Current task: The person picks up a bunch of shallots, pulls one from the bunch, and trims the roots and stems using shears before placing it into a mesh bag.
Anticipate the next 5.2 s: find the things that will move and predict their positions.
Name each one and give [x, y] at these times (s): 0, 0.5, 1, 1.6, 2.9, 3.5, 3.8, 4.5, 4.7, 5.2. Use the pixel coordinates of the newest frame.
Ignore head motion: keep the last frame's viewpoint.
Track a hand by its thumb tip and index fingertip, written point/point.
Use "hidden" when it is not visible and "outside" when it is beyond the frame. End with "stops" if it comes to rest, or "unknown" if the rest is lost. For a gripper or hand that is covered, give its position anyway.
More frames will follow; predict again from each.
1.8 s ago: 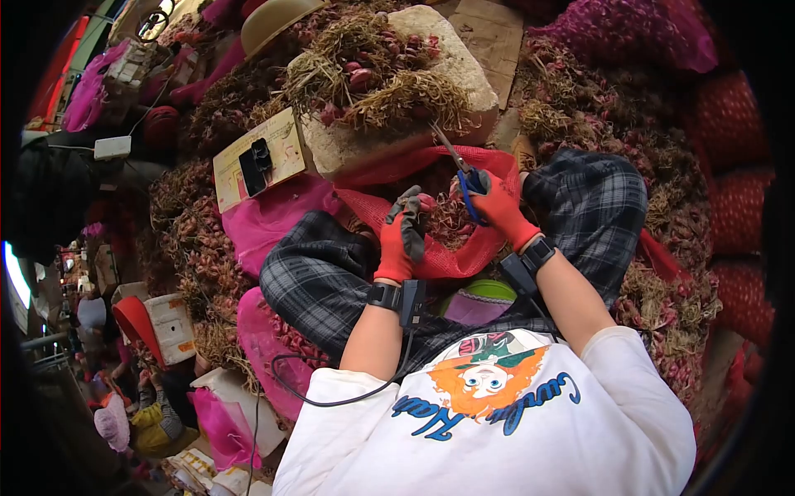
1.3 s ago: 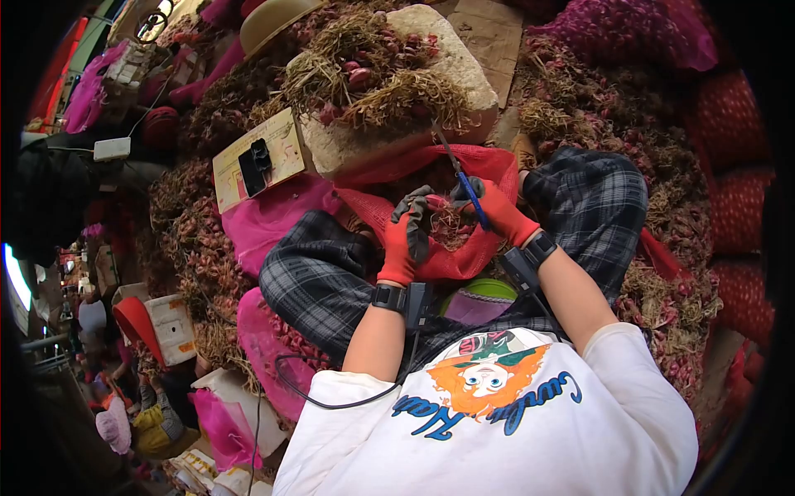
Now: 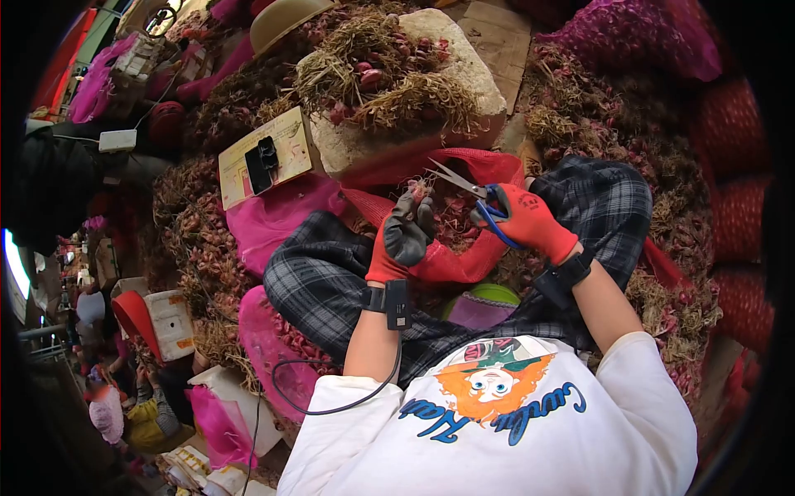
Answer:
blue-handled shears: [481, 195] [481, 214] [485, 218] [488, 218] [481, 225] [482, 231] [481, 225] [482, 200] [500, 186] [502, 158]
small red shallot: [419, 192] [427, 207] [429, 201] [430, 200] [430, 203] [433, 201] [429, 201] hidden hidden hidden
left hand: [404, 201]/[410, 196] [427, 218]/[430, 205] [419, 205]/[424, 198] [426, 201]/[426, 194] [437, 213]/[426, 198] [435, 213]/[425, 196] [427, 219]/[415, 199] [373, 191]/[372, 181] [432, 116]/[419, 126] [428, 111]/[406, 109]
right hand: [477, 217]/[488, 198] [484, 235]/[496, 213] [487, 236]/[501, 222] [490, 237]/[504, 223] [482, 244]/[494, 230] [485, 248]/[495, 241] [483, 242]/[491, 237] [484, 224]/[493, 213] [500, 208]/[507, 198] [502, 181]/[499, 177]

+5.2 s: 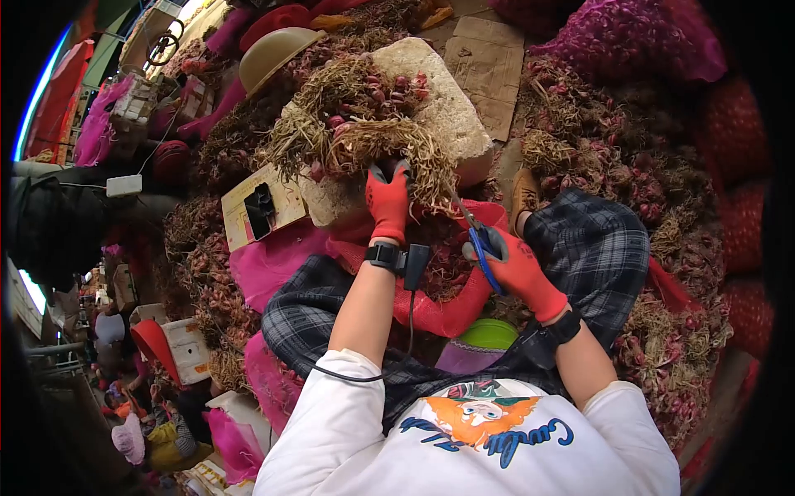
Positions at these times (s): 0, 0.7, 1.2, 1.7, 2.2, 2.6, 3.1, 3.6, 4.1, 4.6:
blue-handled shears: [472, 223] [414, 109] [393, 104] [378, 115] [384, 99] [408, 190] [389, 188] [456, 237] [458, 251] [455, 288]
bunch of shallots with dry stems: [395, 146] [380, 129] [374, 124] [367, 140] [374, 142] [370, 143] [367, 145] [384, 166] stops
red shallot with stem: hidden hidden hidden [375, 169] [347, 187] [337, 188] [342, 197] [423, 274] [401, 265] [411, 271]
left hand: [403, 164]/[384, 161] [381, 167]/[383, 161] [395, 168]/[384, 150] [374, 174]/[363, 157] [352, 196]/[354, 186] [344, 212]/[339, 183] [346, 211]/[349, 201] [428, 282]/[421, 268] [386, 266]/[403, 260] [403, 276]/[407, 264]
right hand: [468, 252]/[471, 242] [417, 138]/[431, 119] [389, 139]/[413, 110] [381, 148]/[395, 118] [388, 122]/[405, 104] [416, 197]/[415, 215] [393, 204]/[410, 214] [450, 270]/[443, 264] [451, 279]/[460, 260] [451, 317]/[472, 292]

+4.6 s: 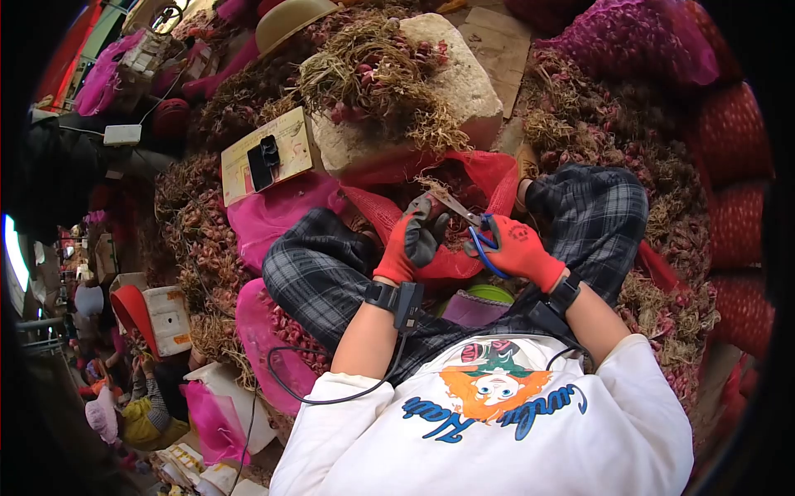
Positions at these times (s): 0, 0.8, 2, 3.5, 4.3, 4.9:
blue-handled shears: [475, 221] [479, 223] [479, 193] [514, 174] [502, 183] [479, 189]
red shallot with stem: [432, 202] [425, 201] [453, 219] [478, 188] [461, 207] [467, 221]
left hand: [424, 206]/[428, 196] [426, 208]/[421, 189] [447, 217]/[454, 204] [466, 236]/[460, 211] [455, 209]/[467, 198] [464, 231]/[469, 212]
right hand: [472, 248]/[489, 228] [477, 245]/[491, 236] [474, 216]/[467, 211] [495, 193]/[488, 184] [489, 203]/[486, 193] [477, 210]/[477, 199]

